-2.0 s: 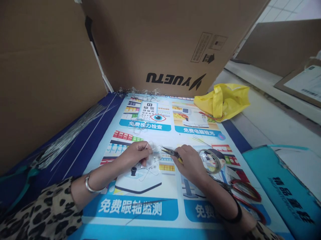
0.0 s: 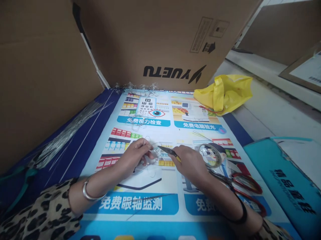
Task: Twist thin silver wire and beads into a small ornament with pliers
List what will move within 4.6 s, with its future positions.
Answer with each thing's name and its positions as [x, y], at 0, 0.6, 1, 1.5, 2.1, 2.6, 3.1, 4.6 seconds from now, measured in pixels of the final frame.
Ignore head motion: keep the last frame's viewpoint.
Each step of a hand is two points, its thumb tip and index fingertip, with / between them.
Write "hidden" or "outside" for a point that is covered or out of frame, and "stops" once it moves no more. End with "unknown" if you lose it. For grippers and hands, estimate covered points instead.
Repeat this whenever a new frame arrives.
left hand: [152, 144]/[152, 149] [155, 147]/[156, 141] [157, 152]/[154, 149] [156, 151]/[152, 151] [150, 141]/[152, 148] [149, 141]/[151, 149] [153, 154]/[152, 148] [140, 156]/[148, 148]

